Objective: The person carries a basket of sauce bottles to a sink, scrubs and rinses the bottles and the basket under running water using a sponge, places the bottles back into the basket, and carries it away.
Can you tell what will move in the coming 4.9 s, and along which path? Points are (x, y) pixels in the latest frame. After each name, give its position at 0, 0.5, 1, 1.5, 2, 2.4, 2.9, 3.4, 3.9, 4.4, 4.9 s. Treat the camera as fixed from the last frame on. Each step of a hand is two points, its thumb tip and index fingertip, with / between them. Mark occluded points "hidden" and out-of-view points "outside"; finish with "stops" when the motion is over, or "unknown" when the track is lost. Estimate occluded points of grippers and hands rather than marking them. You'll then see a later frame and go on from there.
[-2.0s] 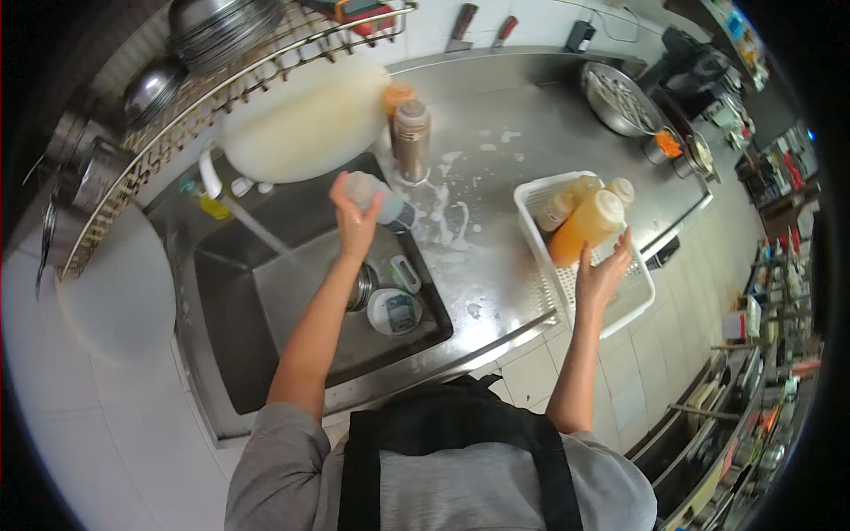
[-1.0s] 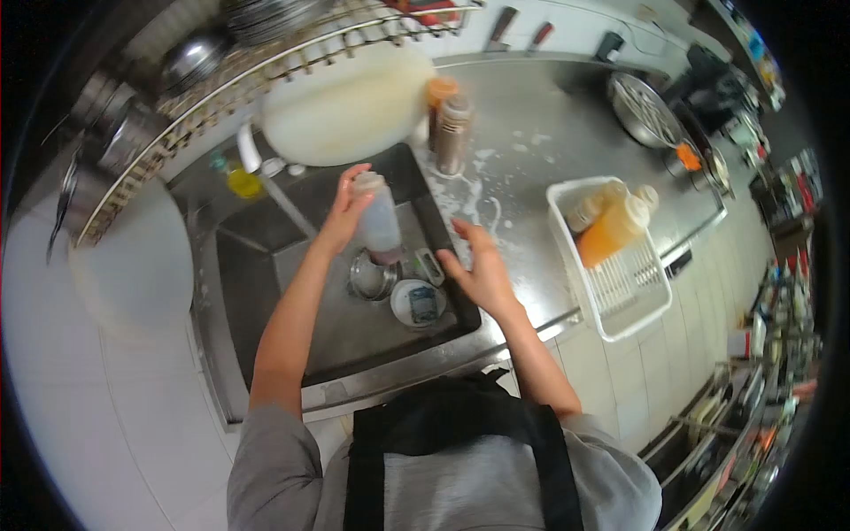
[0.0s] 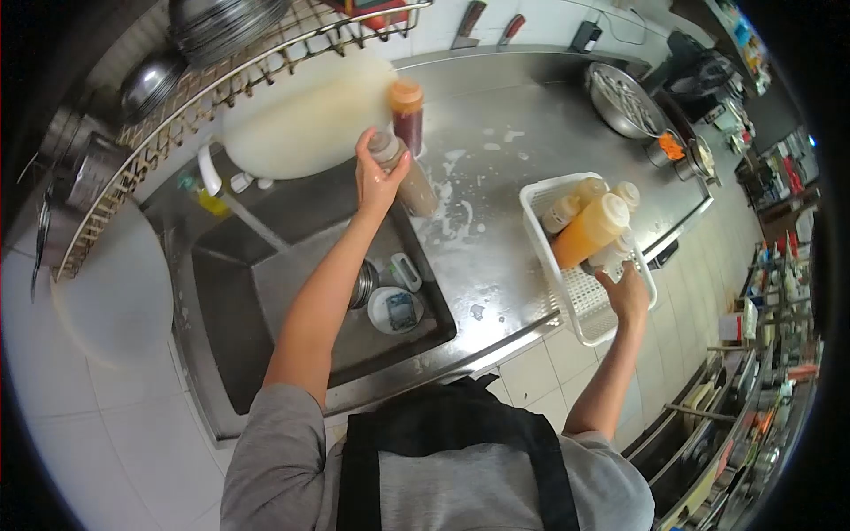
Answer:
brown sauce squeeze bottle: (404, 174) (275, 230) (265, 223) (349, 224) (643, 265) (606, 260) stops
red sauce squeeze bottle: (406, 119) (406, 119) (406, 119) (406, 119) (415, 123) (424, 139) (292, 236) (276, 225) (271, 230) (269, 238) (305, 252)
translucent nozzle cap: (405, 93) (405, 93) (405, 93) (405, 93) (410, 93) (420, 111) (245, 217) (236, 194) (237, 200) (227, 208) (275, 214)
left hand: (409, 157)/(370, 130) (237, 207)/(224, 201) (220, 197)/(216, 189) (341, 197)/(329, 164) (433, 109)/(404, 80) (439, 124)/(416, 95) (251, 207)/(237, 206) (224, 196)/(222, 190) (238, 184)/(225, 189) (226, 200)/(225, 194) (285, 211)/(274, 196)
right hand: (599, 279)/(627, 258) (339, 260)/(343, 238) (296, 222)/(290, 230) (336, 253)/(355, 219) (613, 269)/(636, 261) (585, 272)/(607, 260) (450, 299)/(455, 261) (304, 222)/(287, 245) (277, 241)/(285, 235) (277, 236)/(269, 260) (293, 272)/(304, 241)

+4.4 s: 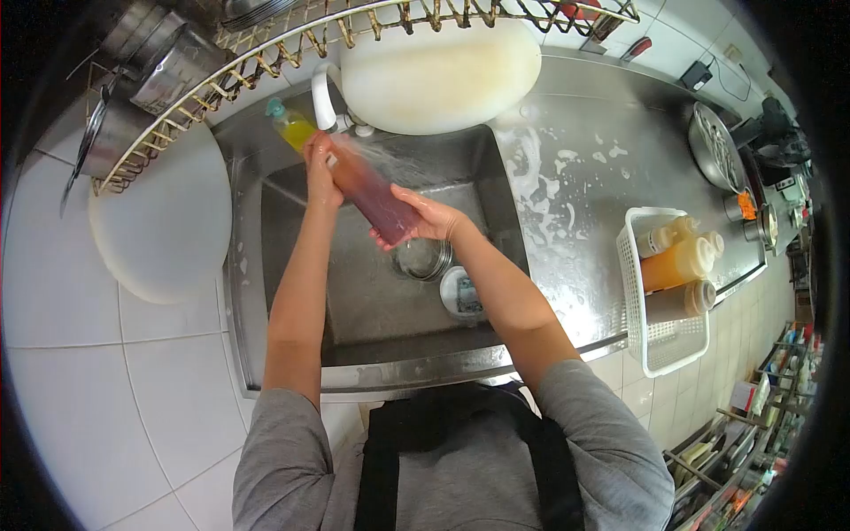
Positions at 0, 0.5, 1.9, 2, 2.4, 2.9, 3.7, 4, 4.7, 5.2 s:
red sauce squeeze bottle: (371, 191) (413, 217) (447, 232) (449, 236) (459, 245) (464, 248) (474, 261) (498, 284) (527, 305) (650, 384)
translucent nozzle cap: (328, 147) (391, 168) (357, 168) (362, 168) (359, 179) (360, 181) (337, 174) (366, 185) (494, 241) (683, 379)
left hand: (329, 138)/(326, 133) (410, 168)/(394, 148) (347, 156)/(359, 157) (349, 159)/(362, 158) (346, 177)/(361, 172) (351, 170)/(366, 166) (340, 147)/(343, 154) (333, 117)/(337, 118) (499, 236)/(498, 222) (674, 359)/(673, 350)
right hand: (392, 192)/(370, 215) (397, 235)/(413, 204) (448, 258)/(461, 226) (449, 264)/(461, 233) (455, 272)/(472, 237) (457, 276)/(476, 243) (464, 289)/(485, 258) (481, 310)/(508, 282) (498, 323)/(534, 291) (597, 375)/(634, 351)

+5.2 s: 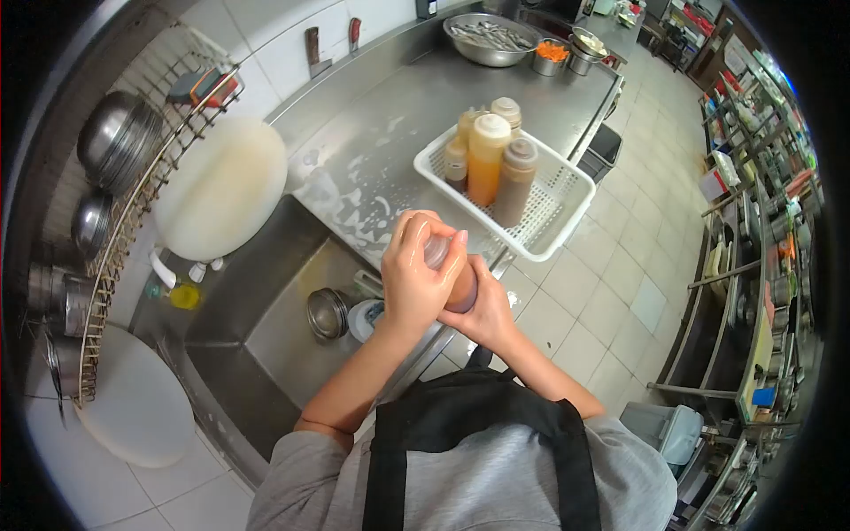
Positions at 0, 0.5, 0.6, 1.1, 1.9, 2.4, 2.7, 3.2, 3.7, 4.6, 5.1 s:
white plastic basket: (505, 189) (505, 189) (505, 189) (505, 189) (519, 193) (600, 207) (660, 203) (694, 182) (717, 162) (717, 120) (713, 99)
yellow sauce squeeze bottle: (486, 159) (486, 159) (486, 159) (486, 159) (486, 159) (566, 192) (639, 189) (685, 172) (711, 148) (713, 112) (709, 93)
nearly empty clear squeeze bottle: hidden (605, 165) (605, 165) hidden hidden (595, 191) (656, 189) (695, 175) (718, 153) (718, 115) (712, 94)
brown sauce squeeze bottle: (514, 182) (514, 182) (514, 182) (514, 182) (514, 182) (591, 226) (659, 218) (699, 195) (722, 166) (722, 124) (717, 102)
red sauce squeeze bottle: (454, 277) (613, 268) (626, 245) (645, 194) (556, 175) (622, 211) (678, 205) (711, 188) (731, 164) (728, 121) (720, 98)
translucent nozzle cap: (436, 250) (608, 224) (617, 208) (622, 147) (543, 154) (621, 208) (678, 203) (712, 186) (731, 162) (728, 120) (720, 97)
beige sauce squeeze bottle: (505, 117) (505, 117) (505, 117) (505, 117) (505, 117) (585, 155) (651, 160) (691, 152) (715, 135) (714, 102) (708, 84)
small labeled sauce bottle: (456, 163) (456, 163) (456, 163) (456, 163) hidden hidden hidden (673, 168) (703, 144) (708, 109) (705, 93)
slim yellowish sauce bottle: (469, 125) (469, 125) hidden hidden hidden (554, 156) (629, 162) (675, 151) (703, 132) (707, 100) (703, 84)
left hand: (463, 237)/(446, 233) (598, 195)/(597, 155) (554, 164)/(537, 133) (631, 169)/(637, 131) (449, 148)/(452, 149) (538, 168)/(534, 167) (606, 172)/(602, 171) (657, 154)/(653, 154) (690, 136)/(688, 137) (698, 104)/(695, 104) (696, 87)/(694, 87)
right hand: (436, 307)/(458, 260) (592, 299)/(575, 254) (599, 267)/(599, 222) (599, 224)/(592, 184) (576, 203)/(598, 182) (639, 232)/(640, 227) (690, 224)/(690, 220) (718, 202)/(718, 199) (737, 180)/(736, 179) (733, 134)/(732, 133) (723, 108)/(722, 106)

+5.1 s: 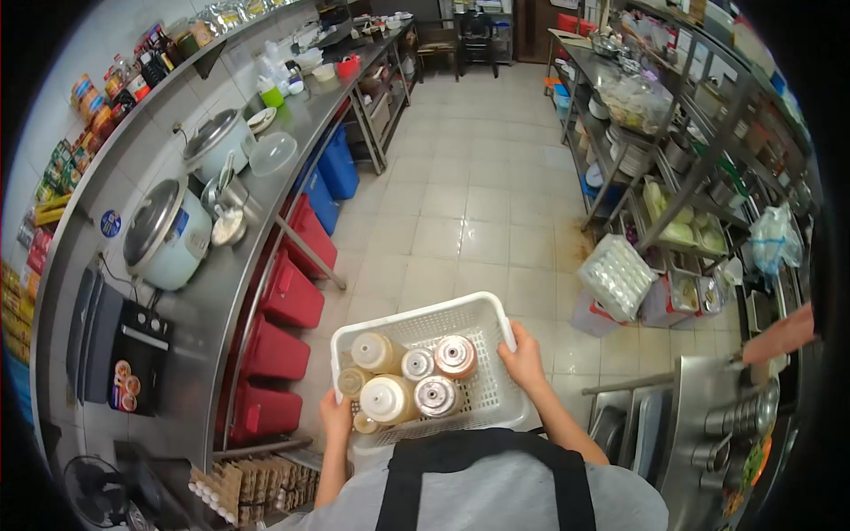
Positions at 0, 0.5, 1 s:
white plastic basket: (430, 374) (452, 221) (441, 135)
yellow sauce squeeze bottle: (389, 400) (425, 183) (424, 94)
nearly empty clear squeeze bottle: (418, 364) (442, 200) (433, 116)
brown sauce squeeze bottle: (438, 397) (460, 204) (447, 110)
red sauce squeeze bottle: (456, 358) (473, 181) (453, 97)
translucent nozzle cap: (454, 353) (471, 176) (451, 95)
beige sauce squeeze bottle: (379, 353) (418, 163) (415, 87)
small labeled sauce bottle: (365, 422) (401, 228) (408, 128)
slim yellowish sauce bottle: (353, 381) (392, 206) (399, 121)
left hand: (349, 391)/(348, 390) (388, 223)/(387, 227) (393, 133)/(392, 137)
right hand: (502, 344)/(504, 323) (509, 188)/(510, 176) (480, 107)/(480, 102)

